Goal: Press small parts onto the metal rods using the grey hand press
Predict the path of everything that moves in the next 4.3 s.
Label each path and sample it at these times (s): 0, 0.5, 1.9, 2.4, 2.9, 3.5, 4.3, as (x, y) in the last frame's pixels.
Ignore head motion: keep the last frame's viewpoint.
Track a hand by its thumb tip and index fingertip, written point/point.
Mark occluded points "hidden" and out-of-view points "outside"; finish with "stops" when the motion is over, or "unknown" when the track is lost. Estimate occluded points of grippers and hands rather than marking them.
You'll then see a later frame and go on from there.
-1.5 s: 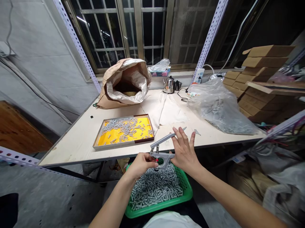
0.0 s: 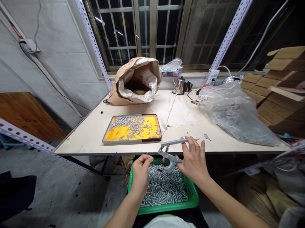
grey hand press: (171, 158) (178, 162) (174, 161) (174, 156) (172, 172) (183, 175) (178, 158)
small metal rod: hidden hidden (165, 167) (156, 156) hidden hidden hidden
left hand: (152, 158)/(152, 162) (128, 130)/(129, 127) (166, 166)/(158, 147) (158, 156)/(157, 156) unknown
right hand: (178, 154)/(181, 141) (185, 159)/(187, 149) (180, 156)/(184, 145) (184, 157)/(183, 158) (178, 163)/(181, 160) (189, 170)/(192, 162) (186, 156)/(189, 147)

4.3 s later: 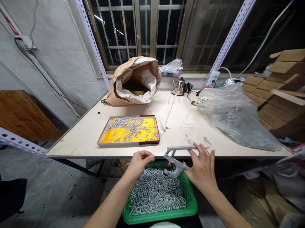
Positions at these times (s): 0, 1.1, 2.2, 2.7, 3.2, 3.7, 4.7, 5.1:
grey hand press: (177, 163) (169, 167) (166, 165) (171, 178) (176, 175) (181, 172) (168, 165) (167, 163)
small metal rod: (154, 159) (161, 175) (159, 176) (163, 189) hidden hidden hidden hidden
left hand: (154, 153)/(152, 157) (161, 175)/(160, 177) (161, 174)/(159, 179) (161, 188)/(162, 193) (129, 139)/(131, 141) unknown
right hand: (186, 161)/(188, 152) (180, 165)/(178, 150) (174, 159)/(176, 148) (181, 171)/(181, 150) unknown

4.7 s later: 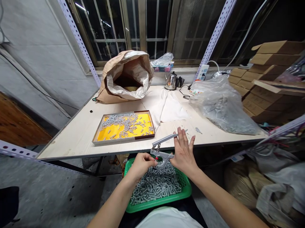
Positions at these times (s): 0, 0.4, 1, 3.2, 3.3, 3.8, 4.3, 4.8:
grey hand press: (163, 155) (162, 154) (162, 155) hidden (182, 168) (184, 166) (180, 157) (166, 148)
left hand: (159, 163)/(155, 163) (158, 162)/(155, 164) (156, 160)/(155, 160) (124, 153)/(128, 147) (122, 152)/(124, 146) (90, 137)/(84, 131) (127, 129)/(127, 131) (160, 152)/(159, 153)
right hand: (174, 153)/(173, 133) (172, 150)/(170, 141) (170, 149)/(171, 139) unknown

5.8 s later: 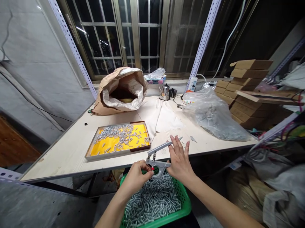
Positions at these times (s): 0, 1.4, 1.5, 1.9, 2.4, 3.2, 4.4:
grey hand press: (160, 164) (172, 176) (176, 173) (175, 170) (165, 163) (160, 171) (167, 174)
small metal rod: hidden hidden hidden hidden (153, 166) (153, 181) (152, 180)
left hand: (153, 171)/(151, 176) (152, 181)/(150, 182) (138, 165)/(138, 162) (116, 138)/(117, 139) (155, 167)/(152, 168) (156, 183)/(156, 181) (152, 178)/(150, 184)
right hand: (171, 161)/(166, 146) (182, 170)/(180, 159) (186, 169)/(185, 158) (184, 166)/(184, 157) (176, 161)/(173, 145) (171, 167)/(167, 151) (179, 170)/(174, 155)

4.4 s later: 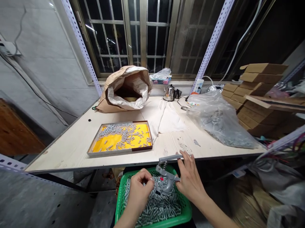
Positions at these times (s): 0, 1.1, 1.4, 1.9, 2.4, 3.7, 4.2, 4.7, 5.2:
grey hand press: (168, 175) (173, 172) (161, 163) (160, 168) (159, 170) (169, 171) (182, 175) (171, 168) (161, 161)
small metal rod: hidden hidden (146, 167) (153, 178) (153, 181) (146, 174) hidden hidden hidden
left hand: (152, 179)/(150, 184) (116, 137)/(118, 137) (148, 168)/(145, 169) (155, 179)/(151, 179) (155, 182)/(152, 182) (149, 176)/(148, 181) (119, 133)/(119, 135) (120, 133)/(119, 133) (157, 169)/(153, 170)
right hand: (181, 173)/(176, 157) (179, 169)/(179, 158) (172, 159)/(168, 146) (171, 162)/(166, 150) (169, 162)/(165, 152) (182, 166)/(177, 151) (190, 169)/(192, 158) (180, 163)/(180, 151) (172, 157)/(170, 143)

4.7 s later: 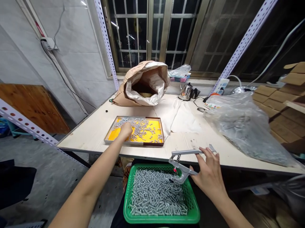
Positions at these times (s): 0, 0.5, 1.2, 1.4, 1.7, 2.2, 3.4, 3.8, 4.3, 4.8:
grey hand press: (183, 168) (173, 159) (171, 165) (169, 160) (168, 158) (173, 165) (175, 164) (174, 169) (171, 164) (170, 162)
small metal rod: hidden (164, 164) (165, 174) (162, 170) (161, 165) (158, 170) hidden hidden hidden hidden
small metal rod: hidden hidden hidden hidden hidden hidden (167, 169) (166, 176) (164, 173) (163, 171)
left hand: (134, 126)/(133, 126) (168, 165)/(164, 166) (169, 176)/(165, 175) (163, 162)/(162, 161) (159, 157)/(162, 166) (158, 168)/(157, 173) (169, 169)/(162, 157) (166, 176)/(163, 155) (163, 163)/(155, 149) (168, 171)/(165, 173)
right hand: (193, 164)/(194, 153) (185, 157)/(184, 143) (184, 161)/(181, 150) (181, 159)/(181, 154) (177, 157)/(179, 154) (182, 162)/(186, 151) (188, 162)/(187, 149) (186, 166)/(184, 151) (182, 162)/(183, 156) (178, 156)/(182, 154)

